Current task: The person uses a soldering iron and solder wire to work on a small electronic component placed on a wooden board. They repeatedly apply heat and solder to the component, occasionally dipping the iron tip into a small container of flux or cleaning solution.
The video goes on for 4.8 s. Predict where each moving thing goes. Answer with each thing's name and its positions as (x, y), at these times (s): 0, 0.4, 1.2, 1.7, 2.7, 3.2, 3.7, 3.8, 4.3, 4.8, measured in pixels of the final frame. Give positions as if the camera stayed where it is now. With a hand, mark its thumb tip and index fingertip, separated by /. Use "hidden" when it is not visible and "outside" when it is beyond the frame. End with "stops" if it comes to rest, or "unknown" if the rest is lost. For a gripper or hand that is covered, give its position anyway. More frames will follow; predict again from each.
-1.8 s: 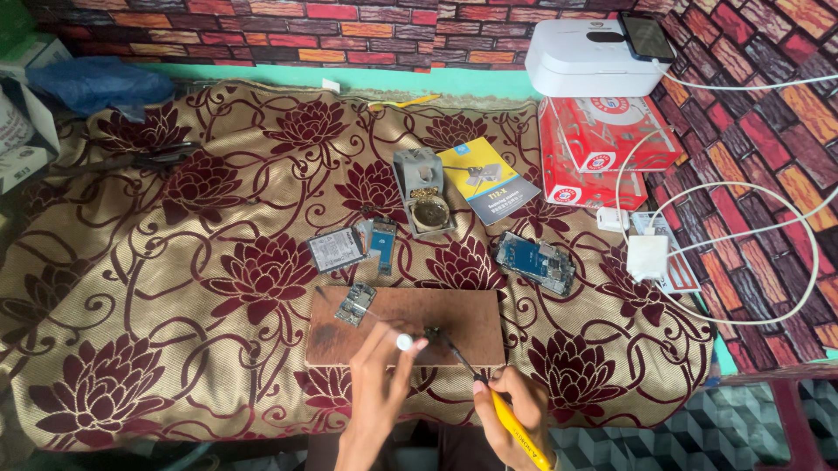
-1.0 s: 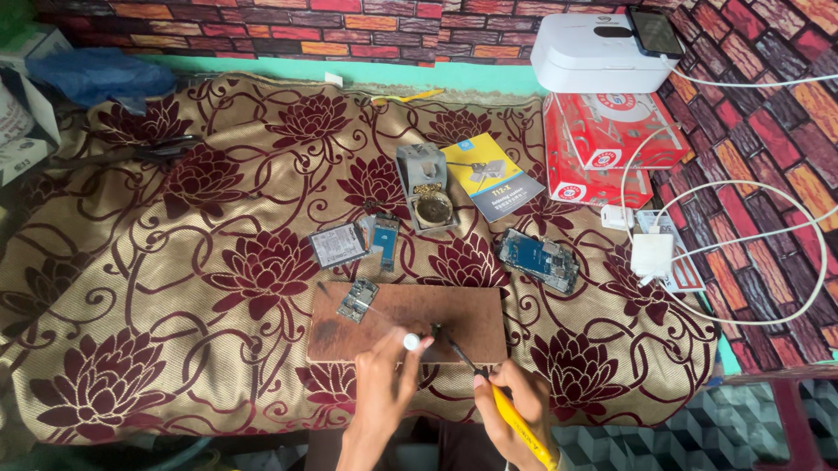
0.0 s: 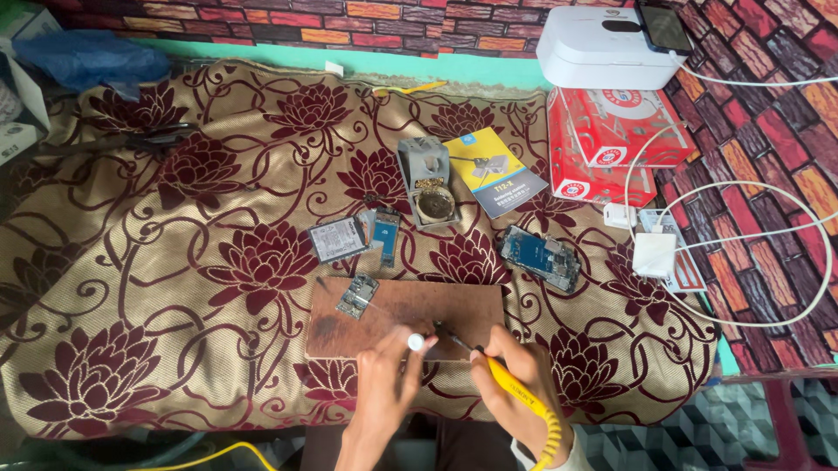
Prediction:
yellow soldering iron: (503, 375) (501, 396) (502, 410) (505, 411) (503, 409) (506, 409) (506, 379) stops
left hand: (424, 344)/(423, 339) (423, 343)/(423, 340) (423, 342)/(425, 335) (412, 332)/(397, 334) (425, 329)/(408, 332) (435, 337)/(420, 322) (431, 334)/(419, 318) (426, 331)/(407, 318) (430, 340)/(419, 327) (433, 342)/(424, 326)
right hand: (473, 354)/(494, 364) (473, 372)/(488, 382) (474, 391)/(482, 396) (477, 390)/(484, 393) (477, 382)/(494, 394) (477, 382)/(492, 393) (480, 355)/(498, 369) (479, 355)/(500, 368) (477, 358)/(498, 370) (476, 363)/(495, 373)

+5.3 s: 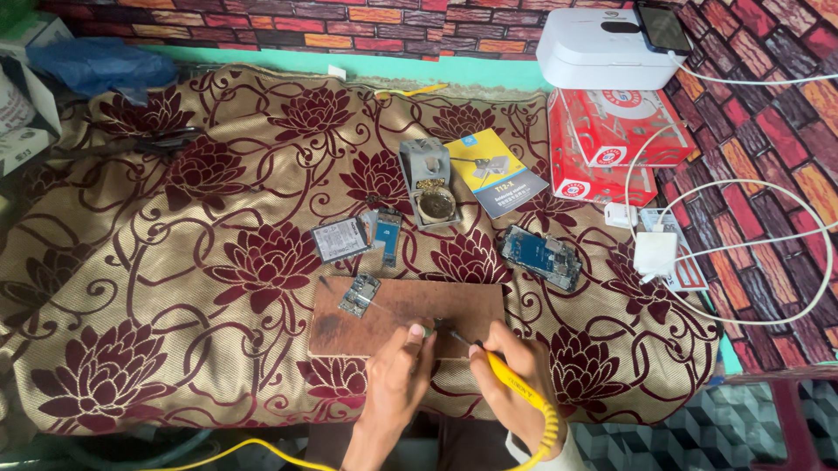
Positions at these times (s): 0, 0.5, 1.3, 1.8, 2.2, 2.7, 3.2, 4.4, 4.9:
yellow soldering iron: (500, 369) (498, 356) (510, 337) (504, 334) (506, 333) (507, 329) (509, 333) (516, 361) (506, 383)
left hand: (430, 338)/(418, 320) (428, 339)/(418, 322) (427, 338)/(415, 322) (427, 339)/(413, 323) (425, 338)/(414, 326) (428, 338)/(413, 326) (425, 340)/(413, 328) (418, 337)/(398, 321) (419, 339)/(397, 329)
right hand: (472, 347)/(492, 361) (471, 338)/(491, 348) (481, 324)/(502, 334) (476, 322)/(496, 330) (476, 322)/(496, 328) (477, 317)/(497, 325) (480, 321)/(498, 330) (486, 345)/(504, 357) (479, 356)/(497, 371)

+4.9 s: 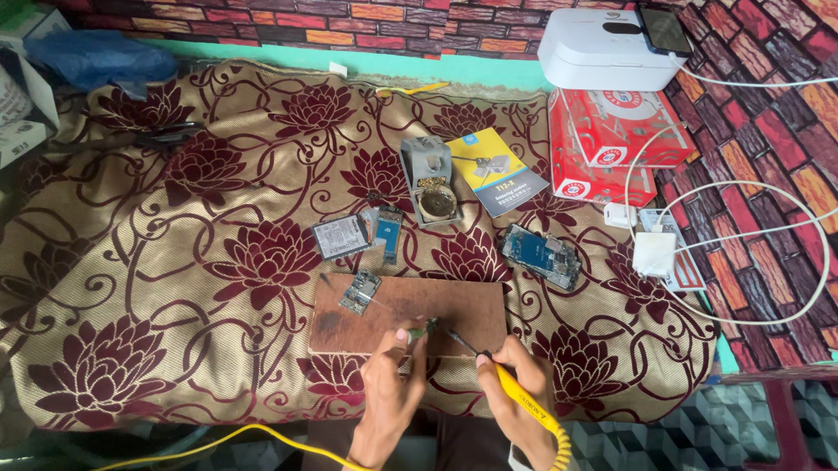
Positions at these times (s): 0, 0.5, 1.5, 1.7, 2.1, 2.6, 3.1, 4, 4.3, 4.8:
yellow soldering iron: (509, 383) (512, 376) (522, 357) (519, 357) (520, 359) (517, 362) (515, 360) (509, 371) (516, 368) (519, 365)
small green screwdriver with a silver cap: (414, 332) (410, 332) (394, 333) (395, 333) (399, 339) (415, 339) stops
left hand: (423, 339)/(401, 329) (420, 339)/(390, 331) (403, 334)/(379, 329) (405, 336)/(383, 329) (412, 342)/(385, 331) (424, 343)/(403, 331) (428, 346)/(409, 336) stops
right hand: (483, 356)/(500, 372) (486, 354)/(502, 369) (490, 342)/(512, 351) (490, 343)/(512, 352) (489, 345)/(510, 353) (487, 346)/(506, 355) (485, 343)/(506, 353) (479, 352)/(493, 363) (487, 349)/(506, 362) (489, 348)/(508, 359)

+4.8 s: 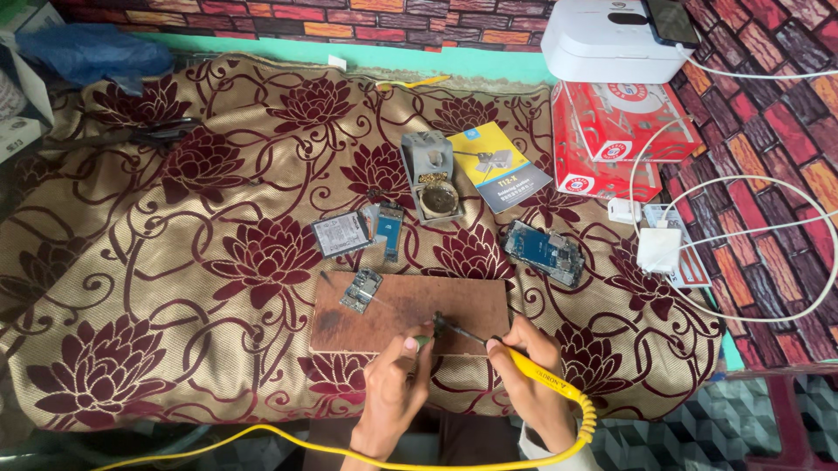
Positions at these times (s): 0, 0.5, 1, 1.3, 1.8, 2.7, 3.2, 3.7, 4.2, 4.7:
yellow soldering iron: (521, 362) (522, 345) (524, 332) stops
right hand: (490, 345)/(510, 356) (490, 334)/(512, 342) (491, 320)/(514, 327) (490, 321)/(513, 329) (489, 319)/(512, 327) (493, 318)/(515, 325) stops

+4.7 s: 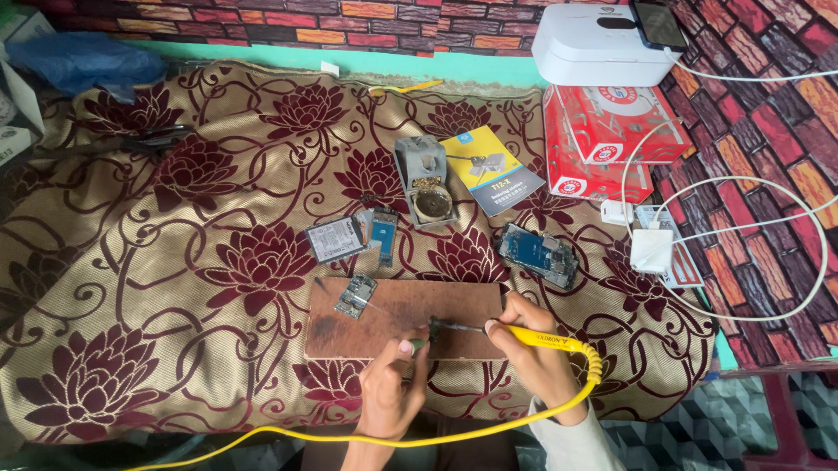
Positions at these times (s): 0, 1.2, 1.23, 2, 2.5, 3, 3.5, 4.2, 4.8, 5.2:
yellow soldering iron: (521, 335) (513, 245) (509, 240) (481, 207) (512, 235) (537, 340) (533, 347) (532, 349) (524, 342) (522, 346)
right hand: (488, 325)/(513, 332) (488, 226)/(499, 237) (484, 221)/(496, 232) (460, 191)/(474, 201) (488, 214)/(499, 223) (505, 328)/(515, 338) (500, 335)/(516, 347) (501, 336)/(520, 348) (492, 333)/(513, 340) (490, 334)/(511, 342)

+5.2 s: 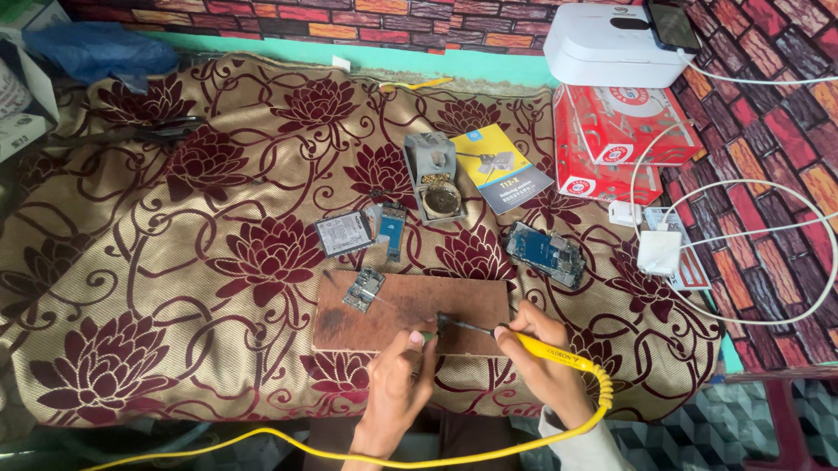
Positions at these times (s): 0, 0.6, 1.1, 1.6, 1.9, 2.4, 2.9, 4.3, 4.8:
yellow soldering iron: (530, 344) (519, 358) (538, 369) (527, 368) (523, 360) stops
right hand: (498, 332)/(519, 340) (489, 344)/(508, 351) (508, 349)/(523, 363) (496, 351)/(515, 365) (491, 343)/(513, 353) stops

